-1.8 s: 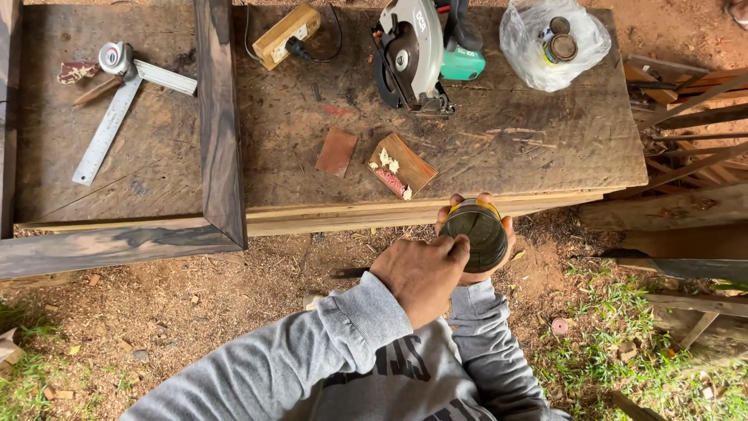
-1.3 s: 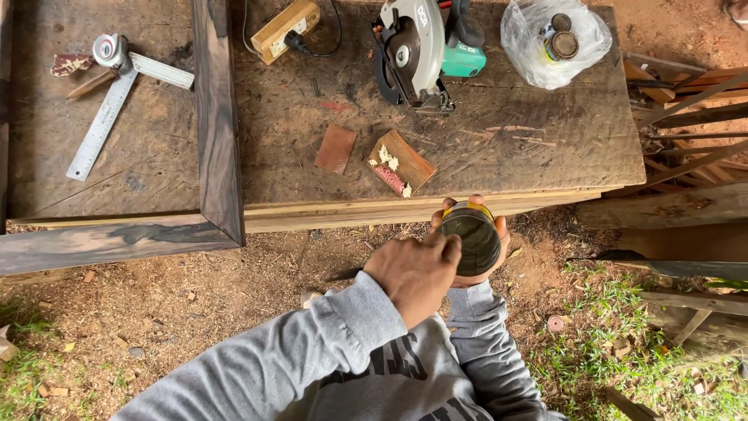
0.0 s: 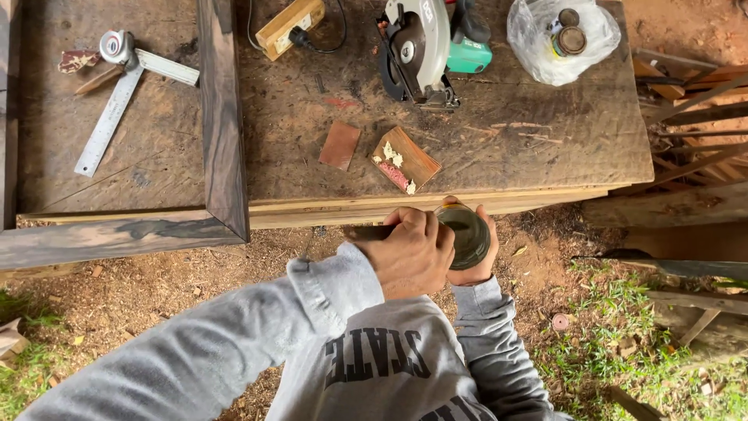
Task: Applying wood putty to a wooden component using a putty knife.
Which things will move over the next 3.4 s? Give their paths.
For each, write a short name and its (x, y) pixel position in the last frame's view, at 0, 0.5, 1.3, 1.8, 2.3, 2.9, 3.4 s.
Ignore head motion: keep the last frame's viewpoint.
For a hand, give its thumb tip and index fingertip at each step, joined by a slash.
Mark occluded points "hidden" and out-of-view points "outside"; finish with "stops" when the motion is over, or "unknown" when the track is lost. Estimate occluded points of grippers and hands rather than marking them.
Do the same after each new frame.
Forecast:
open putty can with yellow label: (464, 235) (464, 222) (468, 185) (447, 186) (442, 185) (444, 174) (452, 174)
long thin metal blade: (374, 233) (368, 238) (411, 180) (394, 186) (387, 184) (388, 202) (348, 188)
left hand: (426, 258)/(424, 233) (387, 254)/(404, 226) (404, 238)/(402, 225) (396, 231)/(397, 235) (391, 219)/(392, 231) (387, 244)/(385, 258) (353, 246)/(351, 237)
right hand: (485, 210)/(449, 202) (513, 209)/(479, 195) (491, 156)/(463, 166) (464, 152)/(433, 166) (458, 153)/(434, 167) (464, 145)/(436, 156) (473, 138)/(431, 148)

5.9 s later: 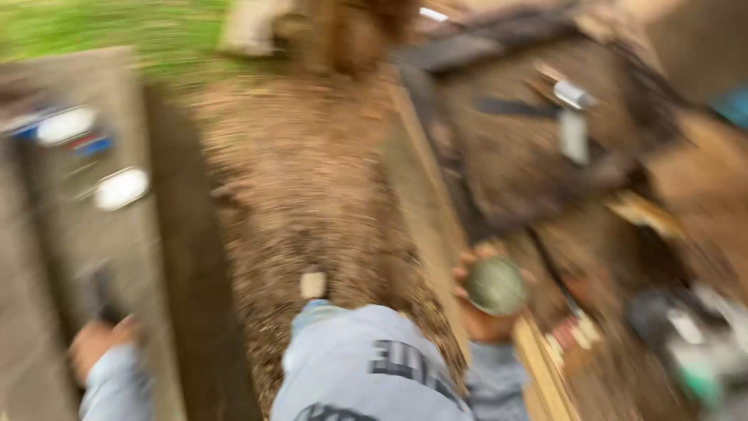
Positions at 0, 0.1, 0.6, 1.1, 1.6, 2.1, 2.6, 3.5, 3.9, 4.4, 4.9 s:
open putty can with yellow label: (496, 284) (487, 282) (486, 330) (517, 348) (534, 356) (532, 360) (545, 374) (542, 373) (540, 352) (543, 363) (546, 365)
chisel with black handle: (98, 298) (132, 302) (457, 336) (517, 340) (527, 345) (529, 347) (514, 365) (526, 361) (526, 355) (527, 349) (535, 352)
left hand: (133, 324)/(115, 344) (133, 318)/(123, 330) (403, 365)/(441, 335) (485, 387)/(501, 360) (479, 397)/(484, 369) (475, 383)/(487, 371) (491, 382)/(504, 364) (504, 375)/(508, 353) (501, 380)/(507, 341) (507, 394)/(517, 364) (504, 390)/(504, 370)
right hand: (532, 281)/(491, 262) (529, 274)/(483, 252) (531, 312)/(487, 295) (560, 338)/(522, 313) (583, 363)/(549, 322) (581, 369)/(546, 324) (604, 403)/(582, 344) (601, 379)/(575, 340) (580, 358)/(557, 326) (594, 364)/(572, 329) (607, 388)/(590, 347)

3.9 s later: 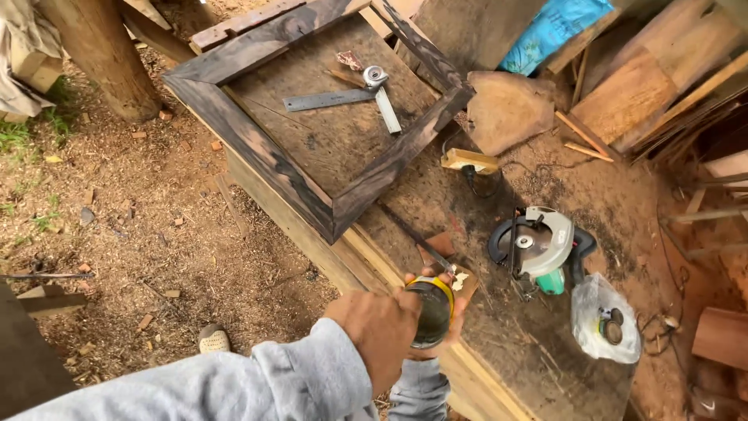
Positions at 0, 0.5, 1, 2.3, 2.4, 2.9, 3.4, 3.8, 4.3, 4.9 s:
open putty can with yellow label: (430, 311) (433, 321) (435, 321) (419, 320) (420, 318) (431, 324) (417, 324) (423, 315) (393, 313) (389, 312)
chisel with black handle: (410, 319) (411, 312) (416, 314) (397, 312) (394, 313) (411, 321) (414, 318) (416, 316) (388, 304) (376, 306)
left hand: (388, 350)/(391, 311) (398, 361)/(404, 329) (393, 358)/(393, 339) (383, 361)/(385, 327) (384, 362)/(384, 331) (389, 366)/(392, 343) (383, 353)/(385, 331) (390, 359)/(393, 336) (371, 346)/(379, 307) (369, 350)/(373, 317)
right hand: (462, 306)/(440, 283) (472, 308)/(451, 283) (484, 326)/(466, 294) (461, 312)/(441, 291) (465, 314)/(446, 292) (476, 321)/(461, 297) (449, 311)/(434, 294) (461, 310)/(442, 280) (432, 301)/(402, 279) (420, 298)/(397, 282)

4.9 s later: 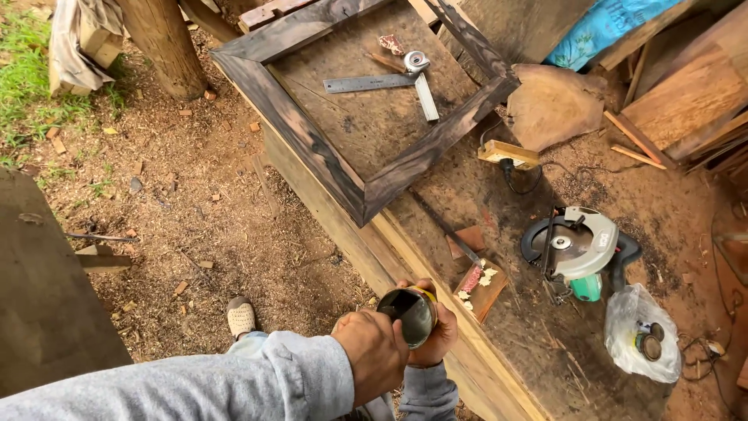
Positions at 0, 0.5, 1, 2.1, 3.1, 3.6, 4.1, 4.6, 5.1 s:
open putty can with yellow label: (409, 316) (423, 320) (426, 318) (421, 322) (518, 359) (507, 312) (498, 303) (491, 306) (497, 307)
chisel with black handle: (395, 310) (399, 308) (403, 306) (414, 308) (423, 316) (429, 328) (434, 308) (435, 302) (433, 292)
left hand: (385, 355)/(391, 322) (384, 364)/(388, 338) (392, 312)/(388, 302) (401, 310)/(399, 302) (417, 329)/(409, 313) (420, 340)/(422, 319) (415, 312)/(433, 301) (421, 306)/(433, 303) (425, 303)/(425, 287)
right hand: (442, 304)/(419, 285) (466, 316)/(444, 292) (468, 323)/(453, 295) (451, 313)/(432, 294) (550, 365)/(523, 336) (538, 315)/(510, 296) (525, 305)/(499, 288) (517, 308)/(498, 297) (523, 311)/(500, 295)

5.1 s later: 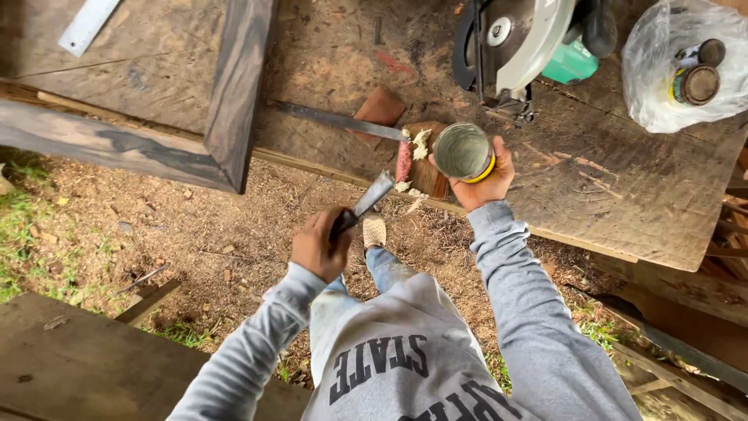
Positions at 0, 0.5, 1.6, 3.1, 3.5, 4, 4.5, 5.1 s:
open putty can with yellow label: (465, 153) (498, 179) (488, 175) (474, 165) (489, 175) (530, 168) (523, 156) (515, 167)
chisel with black handle: (356, 210) (373, 226) (369, 229) (392, 192) (394, 188) (392, 190) (393, 189) (422, 215)
left hand: (350, 233)/(344, 211) (375, 236)/(364, 234) (371, 237)/(365, 238) (387, 199)/(381, 201) (392, 196)/(382, 199) (396, 203)/(382, 204) (400, 213)/(389, 199) (385, 211)/(391, 191)
right hand: (501, 140)/(467, 130) (549, 170)/(509, 148) (524, 155)/(481, 146) (501, 148)/(473, 143) (517, 158)/(485, 147) (531, 200)/(504, 153) (485, 174)/(528, 162) (416, 227)/(413, 228)

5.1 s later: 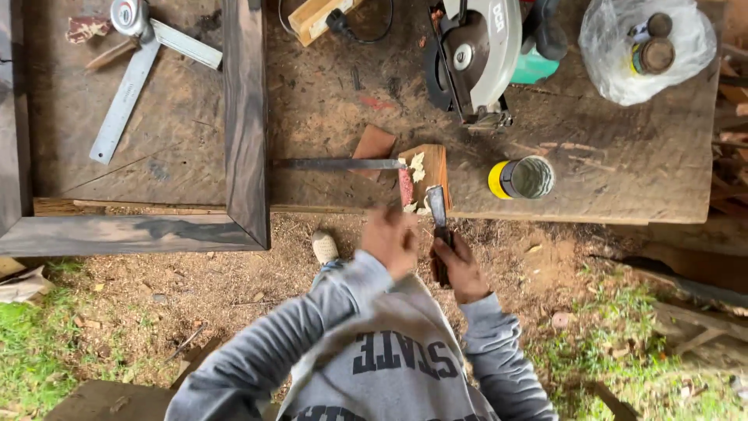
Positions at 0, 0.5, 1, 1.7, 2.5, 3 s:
long thin metal blade: (339, 164) (330, 169) (409, 207) (407, 203) (427, 204) (426, 205)
chisel with black handle: (441, 234) (450, 233) (444, 222) (454, 229) (451, 231) (456, 227)
left hand: (408, 239)/(409, 220) (344, 181)/(351, 163) (398, 240)/(391, 209) (401, 238)/(394, 209) (421, 245)/(413, 209) (417, 243)/(412, 213)
right hand: (438, 247)/(435, 247) (447, 245)/(444, 245) (444, 237)/(440, 233) (464, 227)/(450, 233) (465, 223)/(437, 236) (473, 219)/(441, 233)

